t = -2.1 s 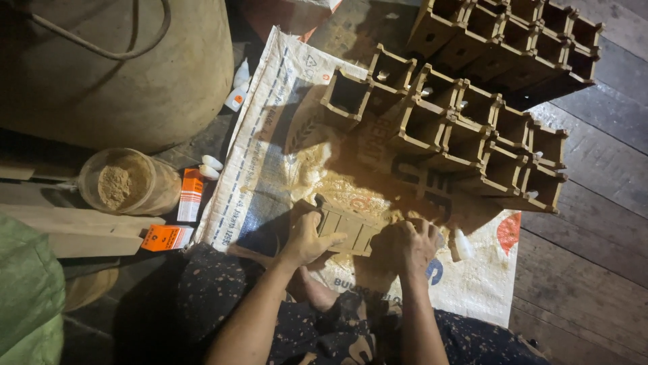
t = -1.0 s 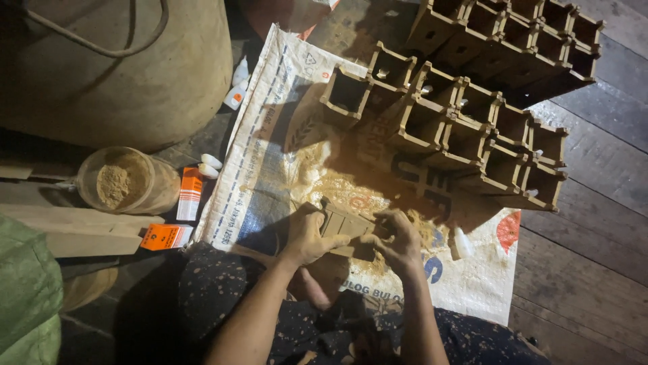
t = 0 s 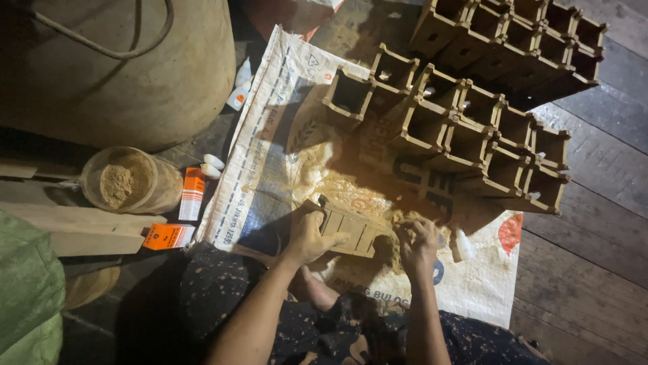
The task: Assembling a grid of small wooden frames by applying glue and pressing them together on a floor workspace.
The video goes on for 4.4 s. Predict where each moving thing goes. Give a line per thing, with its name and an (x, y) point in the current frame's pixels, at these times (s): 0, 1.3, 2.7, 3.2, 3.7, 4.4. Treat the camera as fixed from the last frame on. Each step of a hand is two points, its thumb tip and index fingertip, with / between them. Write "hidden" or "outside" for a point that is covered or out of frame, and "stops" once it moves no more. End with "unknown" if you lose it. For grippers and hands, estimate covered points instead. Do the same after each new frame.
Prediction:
left hand: (342, 238)/(329, 233) (344, 237)/(324, 235) (346, 236)/(320, 238) (336, 245)/(324, 240) (345, 239)/(326, 235) (348, 251)/(329, 241)
right hand: (395, 227)/(397, 227) (403, 233)/(408, 234) (353, 241)/(363, 213) (338, 241)/(345, 211) (397, 225)/(396, 221) (385, 219)/(389, 227)

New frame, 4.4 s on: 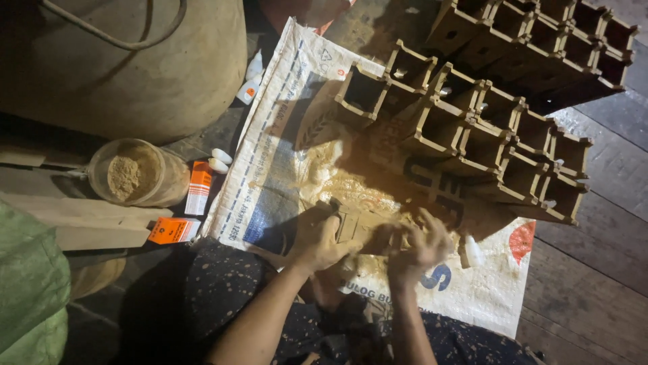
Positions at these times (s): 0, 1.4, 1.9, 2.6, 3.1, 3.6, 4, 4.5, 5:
right hand: (396, 222)/(399, 230) (404, 239)/(410, 239) (385, 215)/(388, 221) (352, 238)/(353, 213) (342, 241)/(343, 214) (409, 233)/(396, 218) (386, 238)/(398, 222) (381, 239)/(399, 217) (402, 229)/(402, 222)

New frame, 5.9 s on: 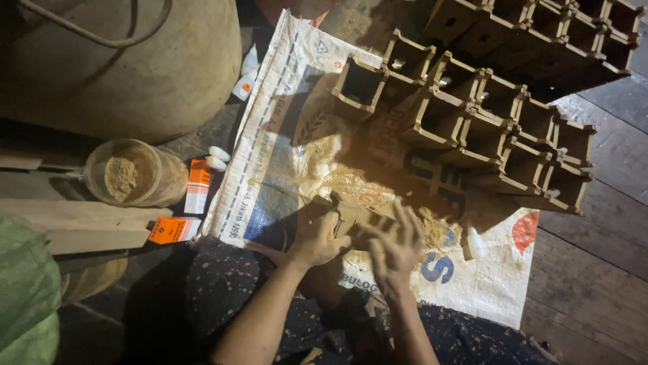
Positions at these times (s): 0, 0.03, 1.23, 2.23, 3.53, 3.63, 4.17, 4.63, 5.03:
left hand: (349, 247)/(334, 238) (352, 246)/(334, 237) (354, 240)/(343, 228) (360, 245)/(343, 232) (354, 246)/(337, 237) (351, 244)/(335, 233) (356, 246)/(338, 233) stops
right hand: (371, 234)/(366, 226) (379, 231)/(374, 223) (339, 220)/(345, 217) (410, 227)/(404, 214) (357, 237)/(360, 220) (360, 237)/(359, 222) (420, 225)/(413, 218) (413, 228)/(417, 230) (379, 226)/(376, 223)

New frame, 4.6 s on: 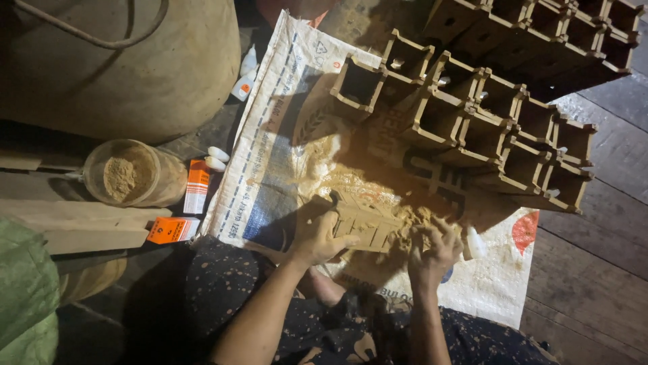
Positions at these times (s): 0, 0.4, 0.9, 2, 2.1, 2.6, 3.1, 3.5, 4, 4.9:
left hand: (357, 246)/(340, 232) (359, 249)/(340, 234) (352, 247)/(332, 233) (358, 251)/(339, 238) (358, 251)/(339, 237) (344, 243)/(336, 238) (342, 243)/(336, 235) (347, 242)/(334, 233) (344, 245)/(335, 235) (360, 243)/(340, 240)
right hand: (413, 228)/(416, 230) (378, 226)/(375, 222) (380, 237)/(381, 222) (410, 234)/(409, 230) (407, 238)/(410, 237) (375, 216)/(375, 221) (352, 234)/(357, 218) (361, 238)/(360, 226) (354, 238)/(357, 214) (456, 236)/(468, 234)

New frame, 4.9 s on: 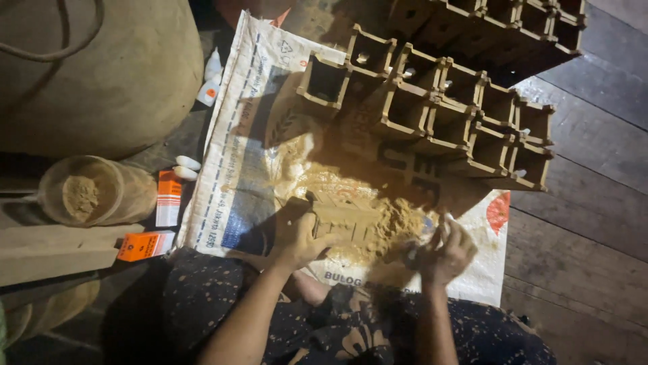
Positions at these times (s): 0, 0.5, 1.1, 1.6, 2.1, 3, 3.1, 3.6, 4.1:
small white glue bottle: (446, 229) (452, 227) (413, 222) (387, 232) (386, 234) (341, 231) (338, 230) (328, 228) (329, 229)
left hand: (339, 240)/(319, 240) (342, 237)/(327, 238) (338, 230)/(330, 210) (314, 211)/(322, 208) (307, 208)/(310, 223) (308, 209)/(303, 238) (308, 210)/(302, 237) (306, 210)/(305, 232) (295, 209)/(294, 220)
right hand: (433, 225)/(445, 221) (449, 233)/(457, 232) (414, 231)/(414, 219) (388, 241)/(387, 229) (391, 244)/(388, 221) (344, 235)/(357, 228) (342, 233)/(354, 227) (340, 231)/(345, 228) (339, 231)/(343, 229)

